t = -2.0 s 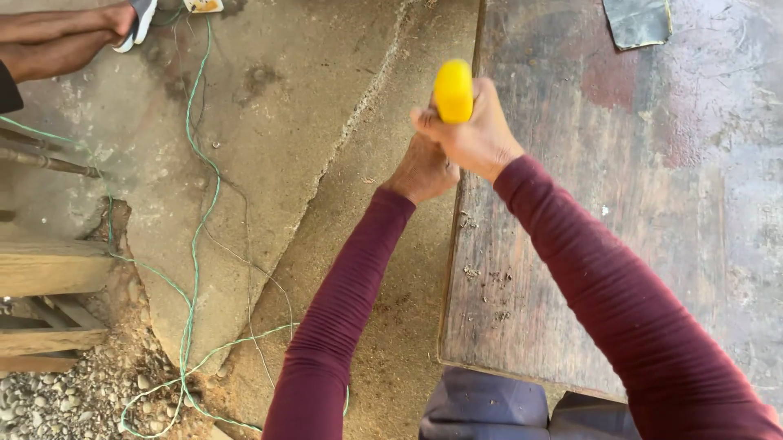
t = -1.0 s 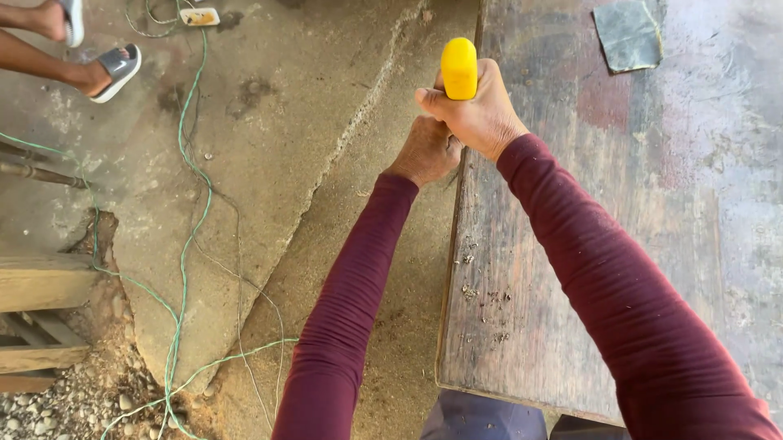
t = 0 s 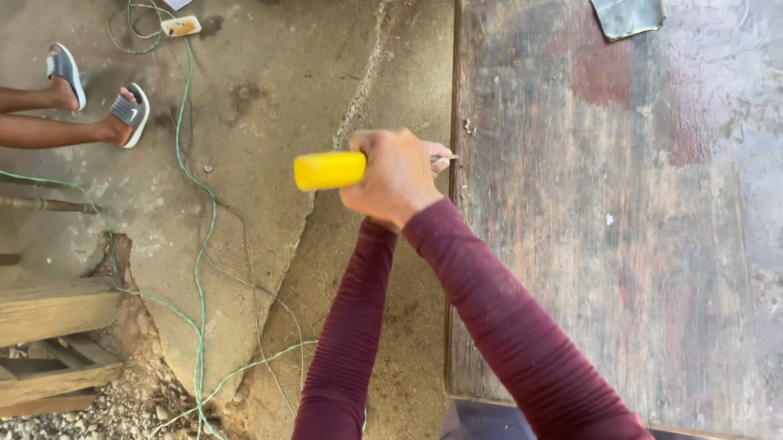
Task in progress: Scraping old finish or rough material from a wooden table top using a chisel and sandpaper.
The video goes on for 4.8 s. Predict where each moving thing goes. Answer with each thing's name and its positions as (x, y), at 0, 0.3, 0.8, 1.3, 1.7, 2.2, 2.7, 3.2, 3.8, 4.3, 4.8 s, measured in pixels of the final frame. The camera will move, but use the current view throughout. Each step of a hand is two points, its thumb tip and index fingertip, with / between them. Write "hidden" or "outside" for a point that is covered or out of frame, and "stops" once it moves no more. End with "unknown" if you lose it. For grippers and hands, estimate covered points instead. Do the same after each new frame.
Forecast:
chisel with yellow handle: (352, 169) (365, 256) (481, 101) (465, 176) (465, 233) (467, 158) (419, 237) (470, 129) (426, 240) (418, 189) (406, 235)
left hand: (451, 151)/(457, 128) (453, 159)/(459, 133) (453, 152)/(457, 142) (452, 207)/(461, 187) (454, 252)/(465, 223) (462, 201)/(464, 187) (449, 271)/(447, 247) (456, 173)/(460, 153) (465, 261)/(464, 240) (455, 197)/(457, 197) (451, 237)/(454, 238)
right hand: (358, 178)/(360, 173) (355, 244)/(369, 248) (426, 107)/(452, 120) (418, 194)/(442, 201) (418, 253)/(440, 250) (420, 188)/(440, 199) (386, 256)/(409, 266) (420, 156)/(441, 162) (394, 261)/(408, 267) (590, 361)/(617, 329) (601, 353)/(617, 333)

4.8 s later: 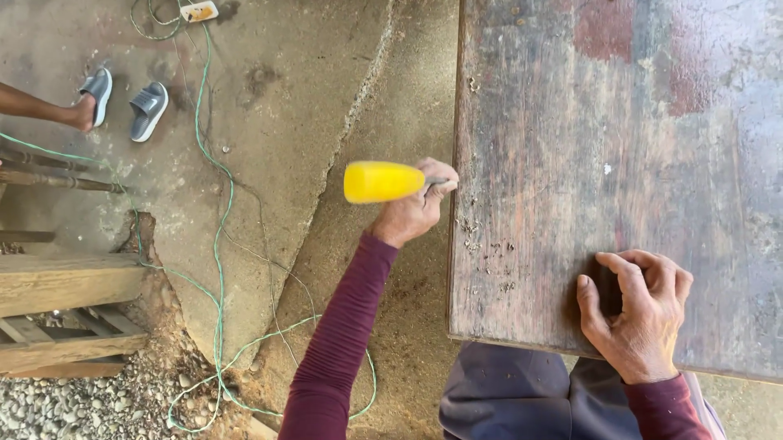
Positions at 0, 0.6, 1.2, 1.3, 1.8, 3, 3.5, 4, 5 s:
chisel with yellow handle: (406, 182) (405, 89) (464, 49) (458, 83) (470, 278) outside outside (747, 315) hidden
left hand: (447, 183)/(450, 183) (446, 101)/(454, 107) (469, 89)/(470, 87) (469, 119)/(470, 116) (508, 332)/(509, 320) (646, 371)/(633, 302) (387, 364)/(385, 364) (436, 417)/(437, 426) (454, 302)/(455, 299)
right hand: (588, 282)/(602, 262) (585, 285)/(598, 264) (585, 287)/(598, 268) (584, 291)/(597, 273) (590, 344)/(604, 313) outside/(767, 325) (777, 299)/(744, 298) (746, 303)/(719, 297) outside

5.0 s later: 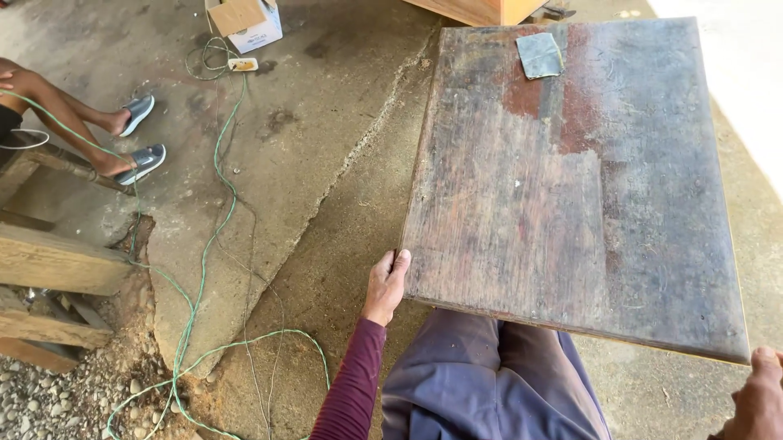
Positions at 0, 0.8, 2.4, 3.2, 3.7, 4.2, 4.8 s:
chisel with yellow handle: hidden (738, 356) hidden (423, 89) (431, 64) (428, 43) (412, 64)
left hand: (404, 252)/(408, 261) (468, 201)/(463, 176) (412, 248)/(405, 227) (426, 139)/(426, 138) (421, 102)/(421, 104) (438, 40)/(430, 21) (435, 40)/(428, 62)
right hand: (750, 343)/(747, 347) (736, 330)/(733, 333) unknown

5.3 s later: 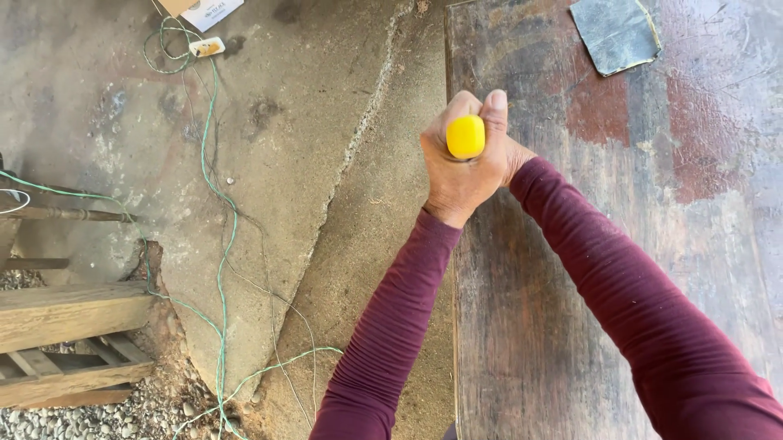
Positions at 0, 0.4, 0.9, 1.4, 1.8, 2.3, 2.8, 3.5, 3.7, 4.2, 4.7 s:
chisel with yellow handle: (465, 144) (459, 209) (427, 73) (489, 133) (451, 235) (437, 91) (464, 150) (445, 106) (444, 79) (478, 87) (483, 78)
left hand: (499, 98)/(478, 136) (493, 162)/(474, 195) (470, 37)/(463, 68) (529, 105)/(509, 138) (504, 200)/(486, 229) (479, 58)/(467, 92) (510, 119)/(491, 151) (487, 77)/(471, 110) (487, 58)/(468, 85) (514, 101)/(489, 71) (519, 113)/(487, 71)
right hand: (436, 201)/(427, 178) (441, 228)/(425, 202) (448, 119)/(433, 111) (462, 171)/(466, 128) (457, 228)/(452, 220) (471, 134)/(464, 125) (485, 169)/(479, 162) (533, 168)/(531, 112) (476, 125)/(507, 17) (416, 98)/(443, 103) (425, 71)/(454, 101)

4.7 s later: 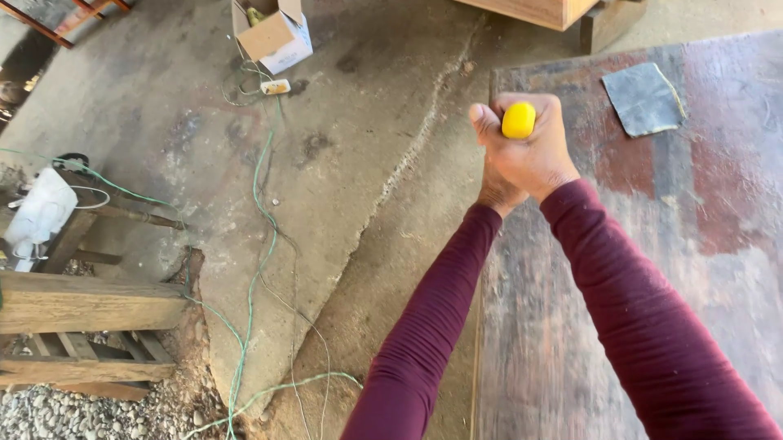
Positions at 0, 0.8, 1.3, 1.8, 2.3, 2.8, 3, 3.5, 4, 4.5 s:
chisel with yellow handle: (516, 126) (484, 100) (490, 141) (481, 223) (489, 105) (463, 151) (487, 163) (478, 103) (457, 151) (449, 259)
left hand: (545, 163)/(520, 123) (528, 137)/(520, 106) (521, 181)/(508, 147) (520, 228)/(516, 202) (510, 139)/(499, 115) (509, 179)/(491, 146) (516, 191)/(499, 160) (501, 148)/(490, 117) (498, 177)/(480, 146) (478, 238)/(484, 222)
right hand: (469, 111)/(491, 138) (453, 100)/(471, 113) (461, 135)/(496, 156) (445, 222)/(482, 237) (454, 100)/(471, 121) (437, 154)/(463, 170) (449, 167)/(480, 186) (452, 107)/(467, 122) (432, 161)/(452, 173) (429, 272)/(452, 284)

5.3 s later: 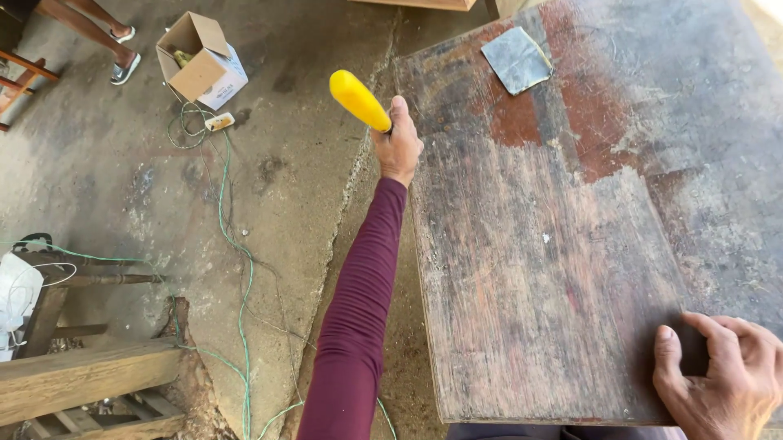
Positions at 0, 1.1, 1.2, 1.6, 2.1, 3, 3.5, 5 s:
chisel with yellow handle: (374, 115) (376, 151) (374, 119) (395, 111) (400, 194) (410, 105) (408, 165) (428, 199)
left hand: (396, 99)/(401, 128) (404, 133)/(410, 170) (402, 102)/(406, 138) (415, 93)/(416, 123) (432, 175)/(431, 200) (435, 89)/(433, 119) (438, 140)/(437, 168) (460, 179)/(458, 204)
right hand: (673, 336)/(695, 330) (692, 347)/(696, 354) (694, 346)/(695, 351) (699, 355)/(697, 351) (705, 367)/(705, 375) (709, 370)/(711, 368) (712, 373)/(712, 379) (704, 370)/(702, 377)

